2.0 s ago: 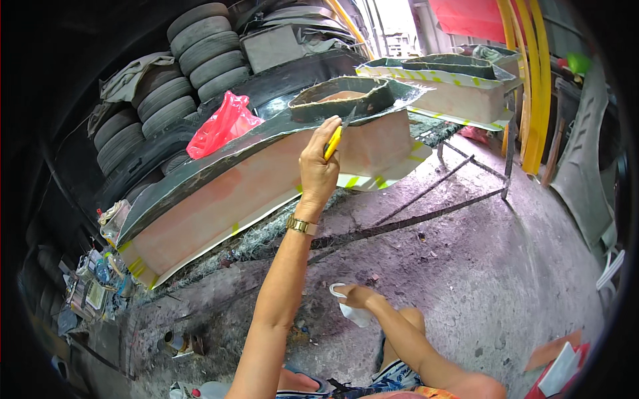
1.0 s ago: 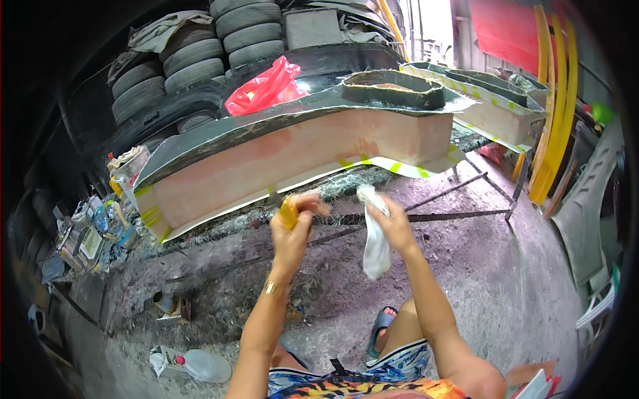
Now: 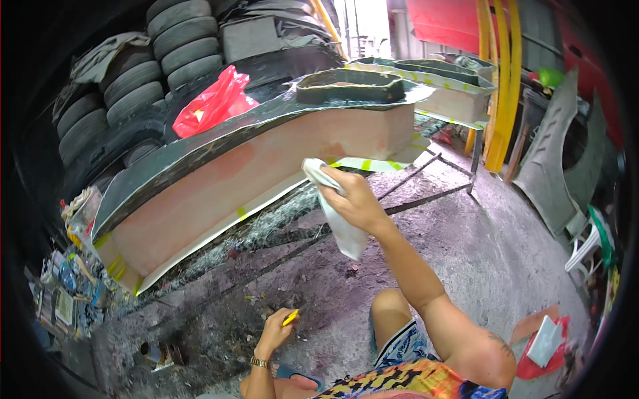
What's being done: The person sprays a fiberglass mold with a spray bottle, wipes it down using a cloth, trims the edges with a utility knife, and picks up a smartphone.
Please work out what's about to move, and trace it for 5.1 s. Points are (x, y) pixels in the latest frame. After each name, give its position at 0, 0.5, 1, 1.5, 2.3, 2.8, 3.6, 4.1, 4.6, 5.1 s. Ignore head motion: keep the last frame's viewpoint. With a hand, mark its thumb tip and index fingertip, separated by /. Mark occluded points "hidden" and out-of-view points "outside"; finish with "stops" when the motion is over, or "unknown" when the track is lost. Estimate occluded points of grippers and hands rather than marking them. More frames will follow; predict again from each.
yellow utility knife: (291, 317) (375, 115) (370, 113) (366, 90) (372, 95) (371, 91) (376, 88) (370, 91) (401, 104) (403, 104)
white cloth: (337, 211) (419, 271) (419, 265) (393, 132) (380, 133) (395, 162) (358, 122) (299, 175) (273, 186) (179, 210)
left hand: (295, 319)/(297, 310) (368, 122)/(376, 101) (364, 121)/(374, 106) (363, 104)/(370, 104) (367, 110)/(374, 108) (360, 108)/(371, 107) (363, 106)/(370, 104) (358, 110)/(365, 107) (382, 104)/(378, 107) (384, 109)/(381, 109)
right hand: (323, 188)/(321, 176) (417, 245)/(413, 237) (419, 238)/(416, 231) (363, 149)/(349, 137) (360, 145)/(348, 136) (392, 139)/(387, 133) (363, 137)/(363, 136) (298, 145)/(299, 148) (273, 159)/(277, 151) (191, 217)/(191, 209)

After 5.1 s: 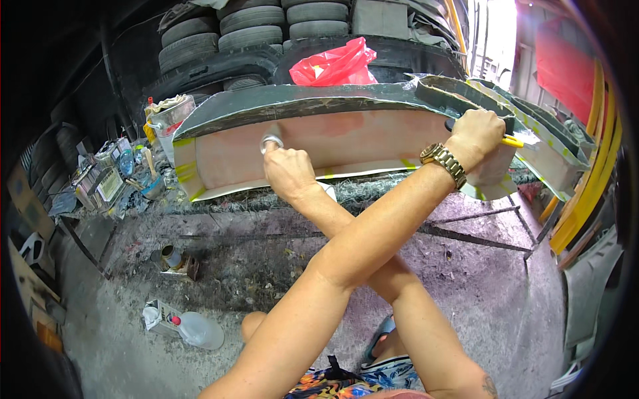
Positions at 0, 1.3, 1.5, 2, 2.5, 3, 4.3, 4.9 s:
white cloth: (272, 145) (325, 175) (385, 165) (387, 153) (371, 149) (354, 150) (349, 150) (275, 150)
right hand: (280, 155)/(283, 149) (334, 146)/(335, 132) (401, 130)/(410, 127) (403, 124)/(405, 121) (391, 123)/(392, 122) (373, 118)/(376, 118) (358, 121)/(363, 120) (281, 138)/(288, 135)

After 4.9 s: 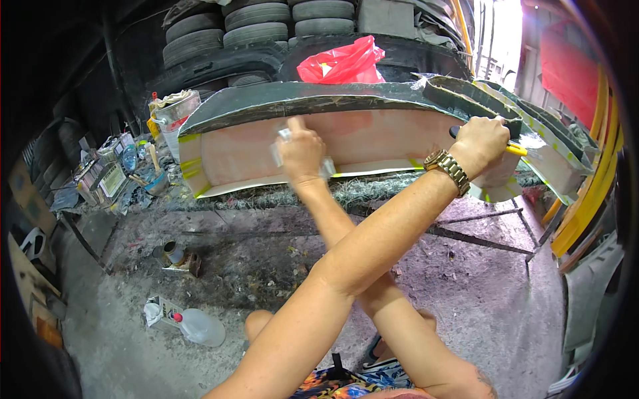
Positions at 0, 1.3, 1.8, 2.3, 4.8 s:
white cloth: (283, 148) (388, 184) (340, 181) (343, 174) (480, 349)
right hand: (288, 135)/(295, 133) (367, 142)/(364, 137) (294, 156)/(290, 144) (339, 147)/(327, 131) (486, 341)/(485, 338)

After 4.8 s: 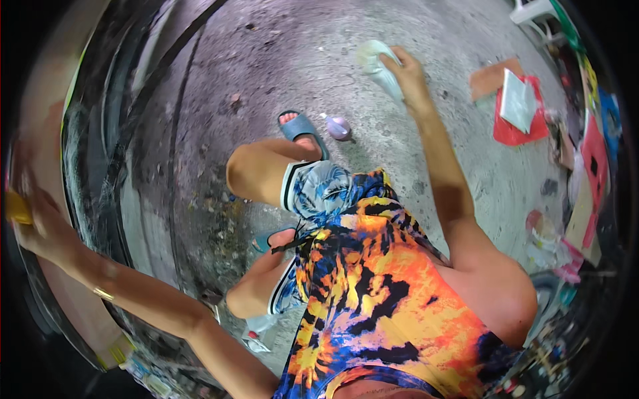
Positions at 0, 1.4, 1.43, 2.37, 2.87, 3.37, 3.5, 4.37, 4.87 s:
yellow utility knife: hidden (208, 212) (216, 222) (223, 223) (220, 219) (221, 220) (220, 219) (162, 202) (193, 212)
white cloth: (381, 68) (215, 203) (223, 213) (230, 216) (230, 214) (228, 211) (228, 211) outside outside
small purple spray bottle: (337, 128) (337, 128) (344, 135) (334, 146) stops
right hand: (375, 55)/(372, 51) (350, 140)/(349, 112) (349, 139)/(347, 113) (328, 73)/(328, 65) unknown

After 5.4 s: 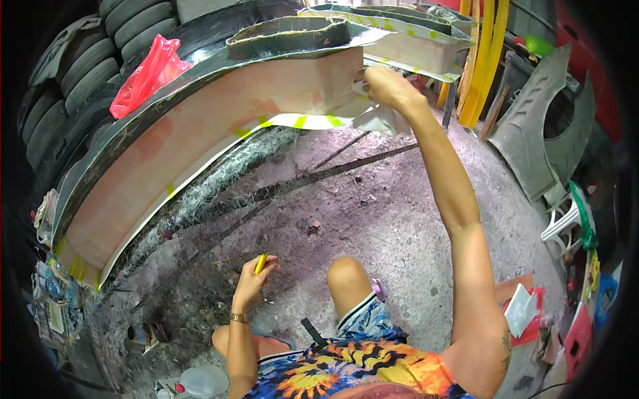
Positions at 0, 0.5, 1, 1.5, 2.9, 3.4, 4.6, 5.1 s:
yellow utility knife: (261, 263) (259, 273) (268, 281) (269, 284) (263, 286) (264, 288) (262, 288) (247, 292)
white cloth: (377, 116) (336, 131) (301, 135) (283, 134) (92, 289) (175, 206) (122, 313) (291, 262)
left hand: (273, 264)/(276, 258) (267, 275)/(269, 269) (268, 289)/(268, 279) (269, 293)/(268, 284) (263, 292)/(259, 289) (265, 300)/(261, 289) (261, 296)/(260, 291) (249, 298)/(246, 295)
right hand: (359, 91)/(360, 85) (350, 120)/(347, 118) (274, 113)/(271, 111) (262, 108)/(256, 106) (77, 274)/(70, 282) (143, 174)/(149, 173) (107, 296)/(103, 303) (287, 250)/(280, 251)

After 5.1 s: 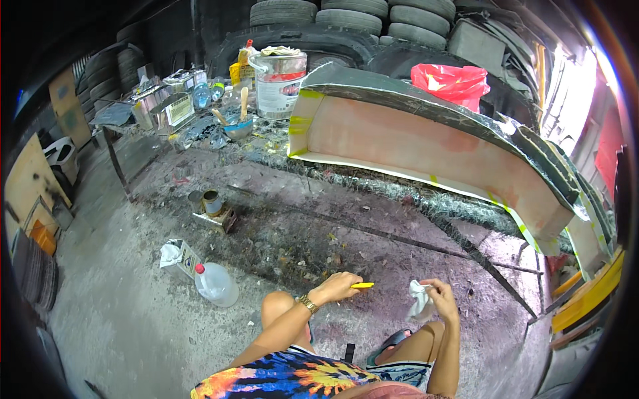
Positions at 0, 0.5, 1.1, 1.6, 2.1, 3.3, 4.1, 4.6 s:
yellow utility knife: (362, 285) (375, 280) (366, 272) (372, 274) (347, 89) (353, 86) (420, 93) (416, 102)
white cloth: (419, 299) (386, 291) (376, 290) (387, 282) (384, 309) (384, 311) stops
left hand: (359, 290)/(359, 285) (382, 286)/(387, 275) (378, 278)/(378, 275) (382, 278)/(382, 271) (337, 91)/(359, 71) (338, 95)/(363, 86) (405, 96)/(415, 98) (398, 101)/(424, 93)
right hand: (427, 290)/(421, 286) (394, 289)/(395, 282) (381, 280)/(382, 272) (440, 314)/(450, 293) (390, 304)/(391, 293) (387, 305)/(388, 297) (388, 309)/(389, 301) (386, 310)/(386, 303)

